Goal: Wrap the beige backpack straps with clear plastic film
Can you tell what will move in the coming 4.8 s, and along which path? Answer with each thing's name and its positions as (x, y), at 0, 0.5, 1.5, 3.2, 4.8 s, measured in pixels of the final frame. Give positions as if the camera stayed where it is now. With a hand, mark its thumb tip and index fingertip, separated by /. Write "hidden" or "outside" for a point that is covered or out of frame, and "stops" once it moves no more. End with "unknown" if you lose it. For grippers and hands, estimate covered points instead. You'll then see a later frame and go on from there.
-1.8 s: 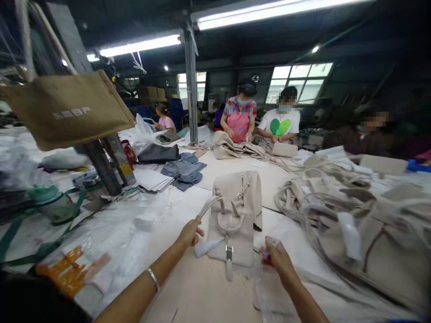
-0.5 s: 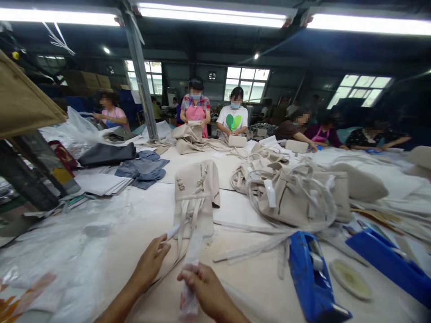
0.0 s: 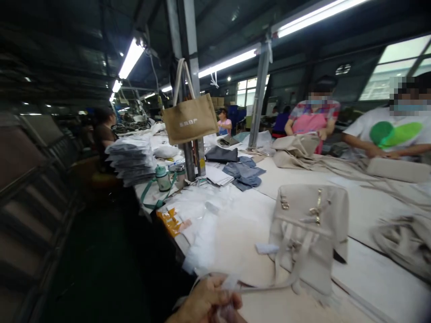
beige backpack with straps: (308, 231) (298, 226) stops
clear plastic film sleeve: (228, 294) (125, 237) (172, 251) (218, 255) (203, 245)
left hand: (235, 295)/(239, 293) (122, 247)/(123, 246) (166, 255)/(166, 261) unknown

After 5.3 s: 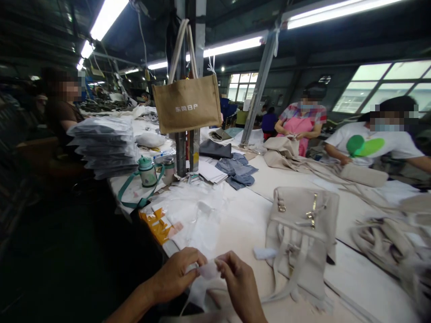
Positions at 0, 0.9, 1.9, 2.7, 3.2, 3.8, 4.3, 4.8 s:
beige backpack with straps: (302, 233) (302, 233) (307, 236) hidden hidden hidden (318, 236) (319, 234)
clear plastic film sleeve: (207, 270) (195, 280) (202, 274) (203, 277) (208, 282) (217, 295) (233, 312) (229, 294)
left hand: (203, 270)/(206, 274) (191, 280)/(188, 284) (199, 279)/(198, 277) (202, 281)/(205, 274) (205, 280)/(210, 275) (210, 291)/(219, 289) (228, 311)/(228, 318) (226, 294)/(227, 299)
right hand: (218, 261)/(216, 271) (210, 267)/(212, 275) (245, 305)/(231, 292) unknown

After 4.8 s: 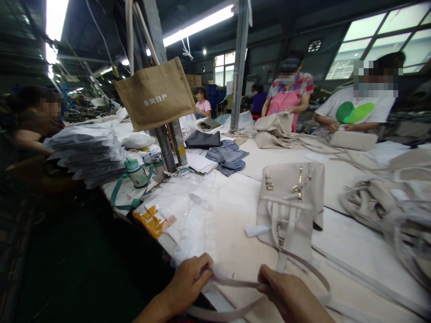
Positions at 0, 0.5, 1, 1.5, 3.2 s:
clear plastic film sleeve: (215, 272) (232, 268) (232, 247) (203, 260) (201, 255)
left hand: (212, 272)/(213, 277) (222, 265)/(224, 268) (223, 251)/(225, 254) (211, 250)/(211, 256) (224, 294)/(229, 301)
right hand: (260, 286)/(261, 291) (256, 279)/(257, 285) (248, 258)/(244, 255) (249, 306)/(250, 307) unknown

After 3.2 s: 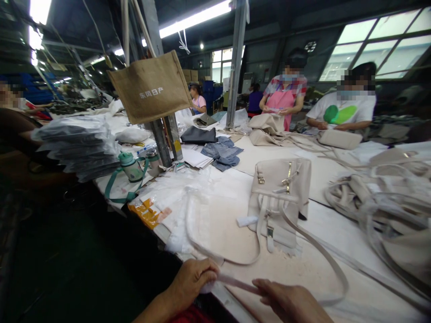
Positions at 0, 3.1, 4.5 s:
clear plastic film sleeve: (195, 240) (213, 296) (239, 259)
clear plastic film sleeve: (217, 279) (224, 299) (242, 262)
left hand: (216, 273)/(220, 279) (215, 308)/(215, 313) (234, 258)/(232, 267)

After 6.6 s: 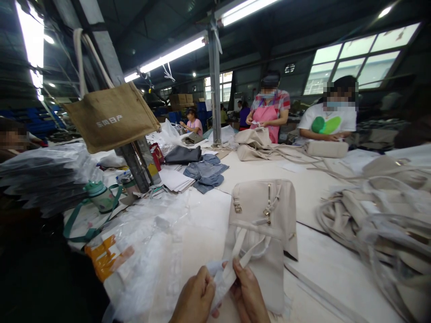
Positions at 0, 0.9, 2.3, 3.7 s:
clear plastic film sleeve: (218, 278) (237, 261) (227, 274) (217, 290)
clear plastic film sleeve: (226, 281) (245, 263) (252, 254) (242, 293)
left hand: (216, 278)/(214, 287) (234, 256)/(231, 264) (224, 263)/(223, 264) outside
right hand: (237, 260)/(229, 265) (247, 265)/(250, 257) (234, 266)/(229, 265) (254, 229)/(255, 225)

